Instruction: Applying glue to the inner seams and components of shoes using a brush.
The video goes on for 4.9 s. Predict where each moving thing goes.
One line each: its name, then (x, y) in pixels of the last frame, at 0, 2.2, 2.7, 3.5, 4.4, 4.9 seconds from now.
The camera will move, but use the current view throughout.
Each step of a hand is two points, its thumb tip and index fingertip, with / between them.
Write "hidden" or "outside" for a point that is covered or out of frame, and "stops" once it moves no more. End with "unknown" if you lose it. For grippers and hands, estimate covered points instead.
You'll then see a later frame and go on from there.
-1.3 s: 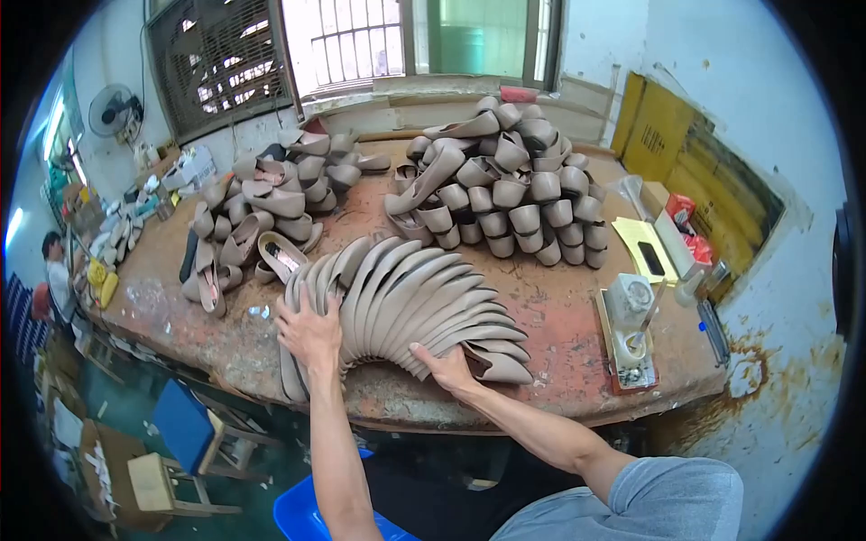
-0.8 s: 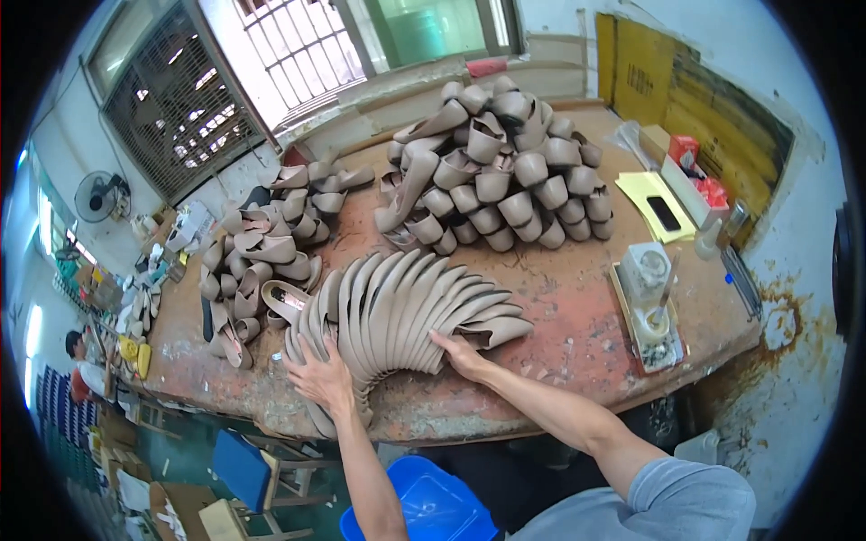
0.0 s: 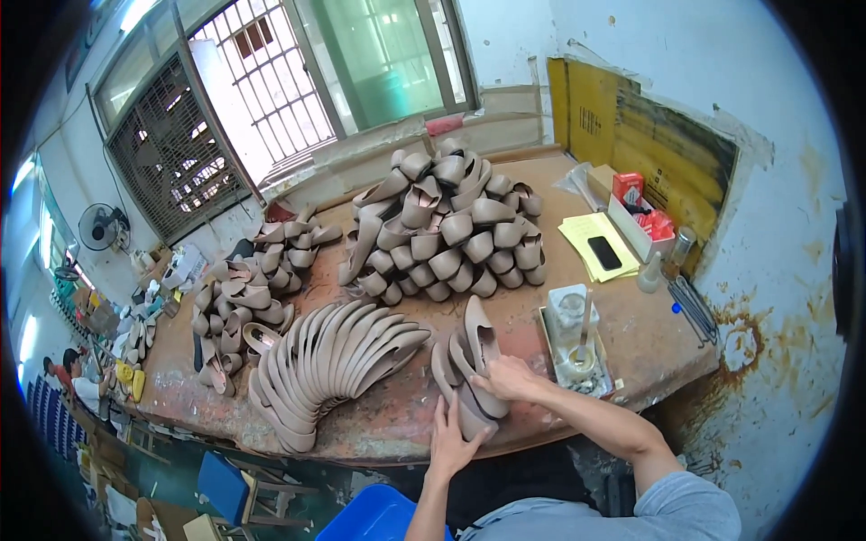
wooden-handled glue brush: (586, 325) (603, 371) (606, 360) (567, 385) (539, 398) (546, 401)
beige pointed flat shoe: (484, 354) (518, 385) stops
beige pointed flat shoe: (455, 395) (437, 397) stops
left hand: (485, 429)/(452, 394) (507, 382)/(512, 367) (511, 378)/(514, 370) stops
right hand: (468, 379)/(494, 378) (597, 364)/(596, 362) (597, 366)/(596, 364) (563, 387)/(563, 381) (537, 403)/(530, 387) (540, 400)/(548, 404)

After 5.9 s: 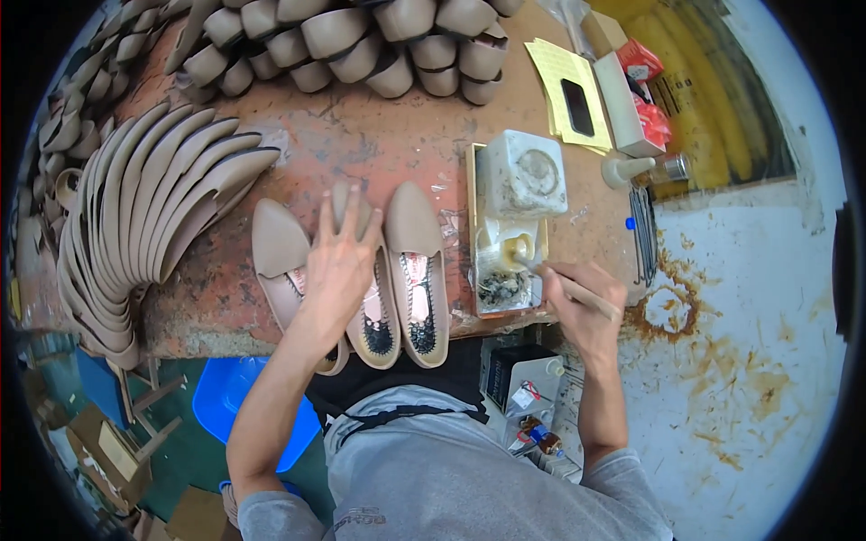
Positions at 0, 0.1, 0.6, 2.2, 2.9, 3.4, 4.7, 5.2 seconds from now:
wooden-handled glue brush: (566, 284) (563, 296) (571, 296) (403, 285) (561, 260) (565, 296) (367, 311) (377, 335)
beige pointed flat shoe: (287, 275) (287, 275) (287, 275) (287, 275) (306, 284) (321, 280) stops
left hand: (350, 246)/(372, 208) (356, 252)/(372, 210) (342, 265)/(343, 249) (346, 257)/(346, 249) (295, 258)/(306, 219) (300, 267)/(299, 233) (312, 262)/(309, 250) (310, 262)/(308, 252)
right hand: (545, 276)/(547, 273) (551, 280)/(553, 279) (553, 289)/(555, 286) (383, 298)/(395, 300) (555, 261)/(555, 262) (550, 286)/(550, 285) (347, 307)/(338, 296) (358, 344)/(360, 336)

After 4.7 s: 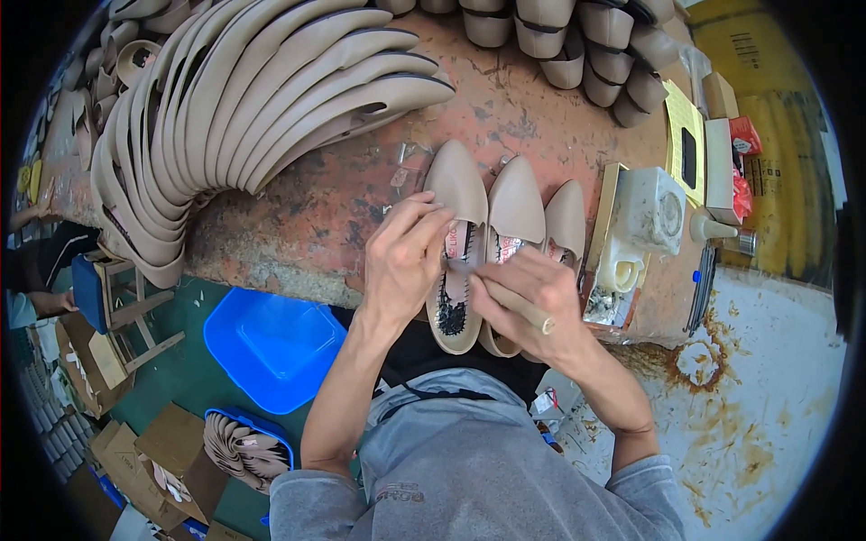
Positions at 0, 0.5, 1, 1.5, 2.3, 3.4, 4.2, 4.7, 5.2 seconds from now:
wooden-handled glue brush: (503, 293) (502, 320) (558, 320) (717, 334) (695, 313) (667, 325) (652, 331) (660, 326) (594, 310)
beige pointed flat shoe: (563, 243) (563, 243) (563, 243) (645, 197) hidden hidden hidden hidden hidden
beige pointed flat shoe: (511, 243) (511, 243) (511, 243) (605, 154) hidden hidden hidden hidden hidden
beige pointed flat shoe: (456, 243) (454, 246) (449, 245) (586, 139) outside hidden hidden hidden hidden
beige pointed flat shoe: hidden hidden hidden hidden hidden (545, 235) (540, 263) (549, 263) (551, 262)
beige pointed flat shoe: hidden hidden hidden hidden hidden (421, 181) (430, 233) stops
left hand: (444, 223)/(447, 210) (443, 222)/(446, 212) (487, 360)/(487, 341) (623, 301)/(597, 287) (335, 125)/(328, 80) (447, 230)/(420, 181) (553, 248)/(579, 224) (540, 244)/(558, 228) (547, 247)/(552, 237)
right hand: (478, 283)/(477, 269) (480, 324)/(482, 317) (538, 298)/(539, 297) (725, 332)/(717, 322) (705, 313)/(698, 300) (670, 316)/(670, 309) (645, 311)/(647, 312) (647, 313)/(649, 316) (580, 310)/(580, 305)

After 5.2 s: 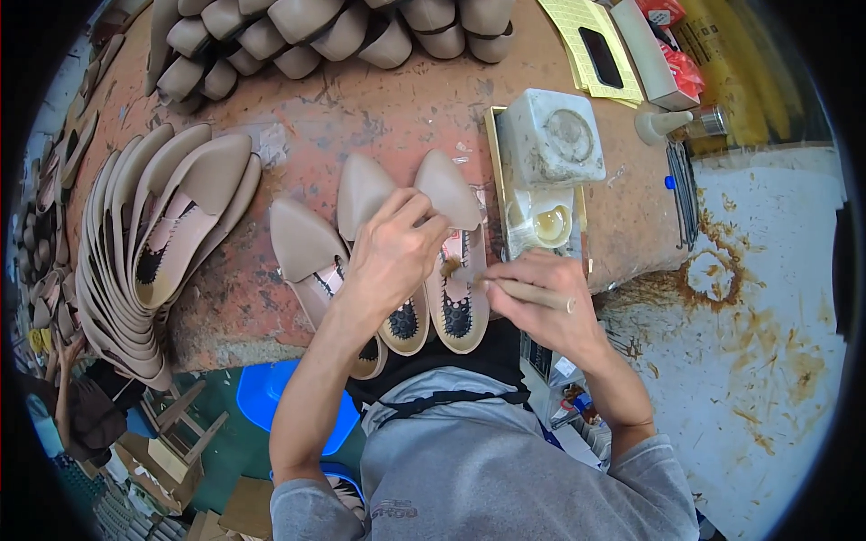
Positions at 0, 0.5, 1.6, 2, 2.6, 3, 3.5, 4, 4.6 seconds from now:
wooden-handled glue brush: (511, 288) (509, 307) (601, 274) (603, 289) (455, 299) (441, 347) (438, 326) (609, 327) (605, 296)
beige pointed flat shoe: (377, 246) (377, 246) (389, 265) (385, 266) (379, 262) (376, 262) (382, 261) stops
beige pointed flat shoe: (317, 275) (317, 275) (317, 275) (317, 275) (317, 275) (317, 275) (317, 275) (331, 289) (337, 284)
left hand: (441, 238)/(441, 224) (440, 235)/(442, 221) (373, 237)/(396, 190) (361, 251)/(371, 212) (374, 246)/(378, 230) (375, 245)/(379, 230) (375, 244)/(379, 229) (321, 276)/(325, 224) (329, 262)/(326, 221)
right hand: (492, 295)/(492, 288) (481, 308)/(476, 293) (585, 256)/(585, 257) (585, 274)/(586, 275) (438, 299)/(436, 287) (434, 339)/(423, 328) (430, 324)/(422, 308) (555, 280)/(558, 278) (584, 270)/(584, 273)

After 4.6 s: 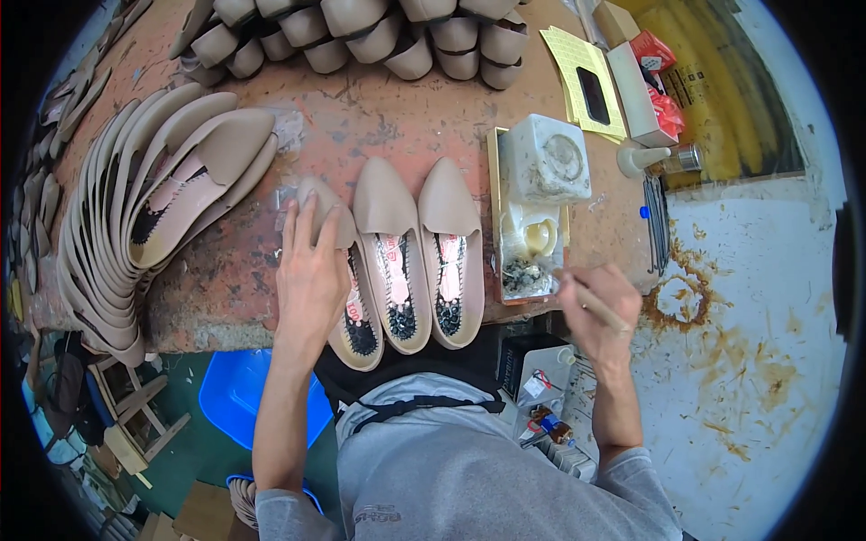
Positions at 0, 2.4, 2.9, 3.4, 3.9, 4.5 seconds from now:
wooden-handled glue brush: (589, 299) (430, 301) (651, 242) (666, 262) (644, 270) (626, 289)
beige pointed flat shoe: (451, 253) (451, 253) (459, 227) hidden hidden hidden
beige pointed flat shoe: (392, 254) (392, 254) (387, 223) hidden hidden hidden
beige pointed flat shoe: (336, 273) (328, 269) (316, 267) hidden hidden hidden
left hand: (329, 251)/(333, 210) (431, 375)/(415, 364) (468, 336)/(421, 332) unknown
right hand: (571, 276)/(571, 277) (406, 286)/(403, 286) (660, 232)/(644, 219) (679, 257)/(664, 240) (657, 264)/(643, 245) (636, 280)/(625, 265)

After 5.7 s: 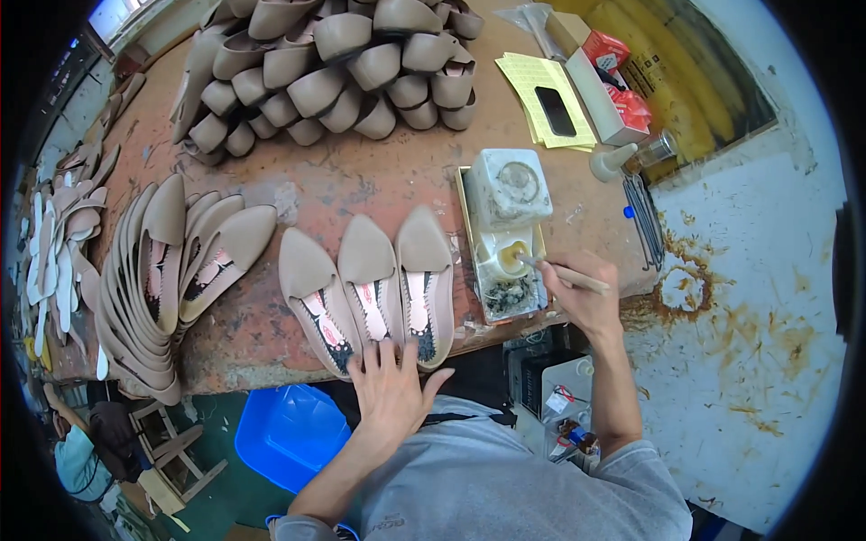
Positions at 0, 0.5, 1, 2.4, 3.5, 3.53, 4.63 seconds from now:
wooden-handled glue brush: (564, 273) (560, 284) (567, 298) (456, 327) (556, 310) (562, 309) (421, 334)
left hand: (435, 366)/(411, 334) (436, 267)/(443, 236) (412, 272)/(423, 248) (414, 273)/(413, 264) (366, 270)/(381, 238) (366, 270)/(380, 238) (362, 285)/(364, 273)
right hand: (544, 269)/(546, 266) (540, 280)/(544, 283) (547, 283)/(549, 285) (452, 327)/(444, 306) (542, 285)/(543, 289) (544, 285)/(545, 289) (407, 335)/(399, 327)

